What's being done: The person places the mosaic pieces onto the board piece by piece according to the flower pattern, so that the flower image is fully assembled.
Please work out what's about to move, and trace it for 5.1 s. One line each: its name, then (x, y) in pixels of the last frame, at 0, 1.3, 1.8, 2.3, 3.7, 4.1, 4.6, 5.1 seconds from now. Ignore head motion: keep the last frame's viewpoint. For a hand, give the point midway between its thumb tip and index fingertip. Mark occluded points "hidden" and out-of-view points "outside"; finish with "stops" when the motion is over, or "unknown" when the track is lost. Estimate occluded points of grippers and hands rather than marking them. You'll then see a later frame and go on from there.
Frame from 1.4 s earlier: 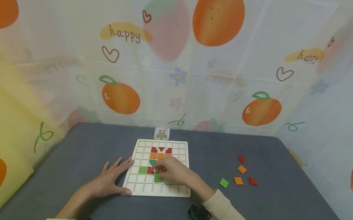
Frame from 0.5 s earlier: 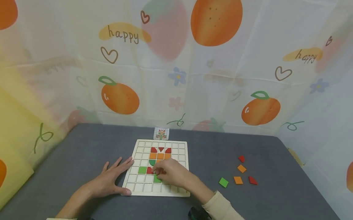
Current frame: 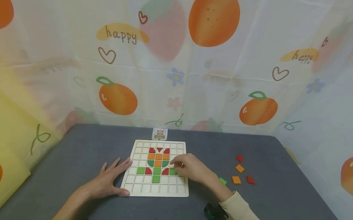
orange square tile: (240, 168) (240, 169) (238, 167) (233, 167) (187, 167) (175, 173) (164, 178) (164, 179)
right hand: (169, 167) (230, 163) (232, 167) (226, 163) (182, 164) (169, 170) (159, 174) (159, 175)

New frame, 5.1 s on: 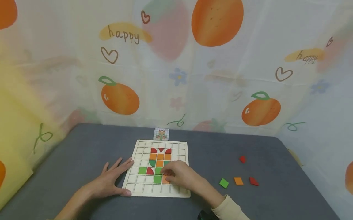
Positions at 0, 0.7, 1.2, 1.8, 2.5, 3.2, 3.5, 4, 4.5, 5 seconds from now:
orange square tile: (238, 181) (238, 181) (238, 181) (238, 181) (240, 184) (240, 185) (233, 178) (217, 170) (202, 168) (188, 169)
right hand: (160, 176) (169, 173) (195, 167) (225, 173) (233, 180) (232, 180) (226, 173) (211, 166) (196, 165) (182, 165)

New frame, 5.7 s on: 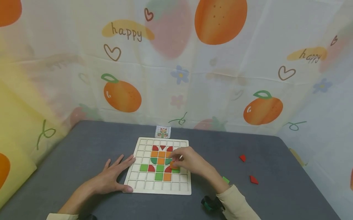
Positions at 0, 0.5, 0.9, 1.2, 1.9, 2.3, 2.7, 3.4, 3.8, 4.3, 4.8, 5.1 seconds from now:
orange square tile: (173, 165) (157, 169) (150, 175) stops
right hand: (167, 162) (151, 166) (144, 171) (144, 172) (144, 172) (146, 173) (161, 167) (193, 159) (212, 156) (234, 153) (239, 157) (240, 159)

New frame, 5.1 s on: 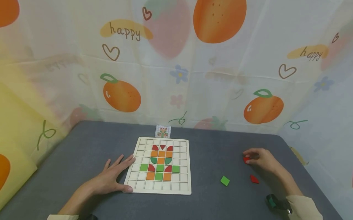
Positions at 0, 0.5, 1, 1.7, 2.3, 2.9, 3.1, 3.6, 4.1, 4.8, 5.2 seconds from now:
red quarter-circle tile: (247, 159) (244, 160) (234, 160) (219, 163) (203, 165) (186, 172) (181, 173) (175, 176) stops
right hand: (240, 158) (239, 157) (230, 156) (215, 159) (200, 162) (182, 168) (177, 170) (170, 173) (171, 173) (171, 174) (177, 170)

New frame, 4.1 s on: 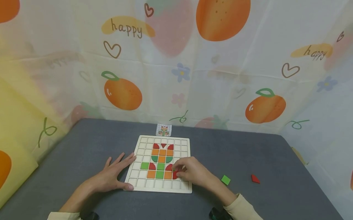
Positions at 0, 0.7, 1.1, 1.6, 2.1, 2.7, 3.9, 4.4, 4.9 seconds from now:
red quarter-circle tile: (255, 178) (255, 178) (255, 178) hidden hidden (255, 180) (236, 169) (218, 164) (202, 161)
right hand: (171, 172) (172, 172) (177, 169) (208, 165) (238, 171) (247, 180) (230, 167) (212, 163) (196, 157)

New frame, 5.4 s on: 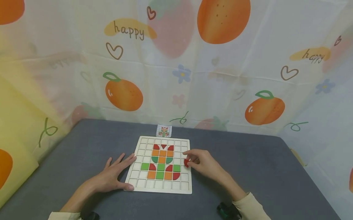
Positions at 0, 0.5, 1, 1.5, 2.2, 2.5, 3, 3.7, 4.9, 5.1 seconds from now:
red quarter-circle tile: (187, 163) (177, 164) (164, 164) (146, 170) (144, 174) stops
right hand: (182, 158) (171, 157) (159, 158) (142, 163) (139, 167) (138, 167) (140, 167) (138, 169) (191, 166) (201, 168)

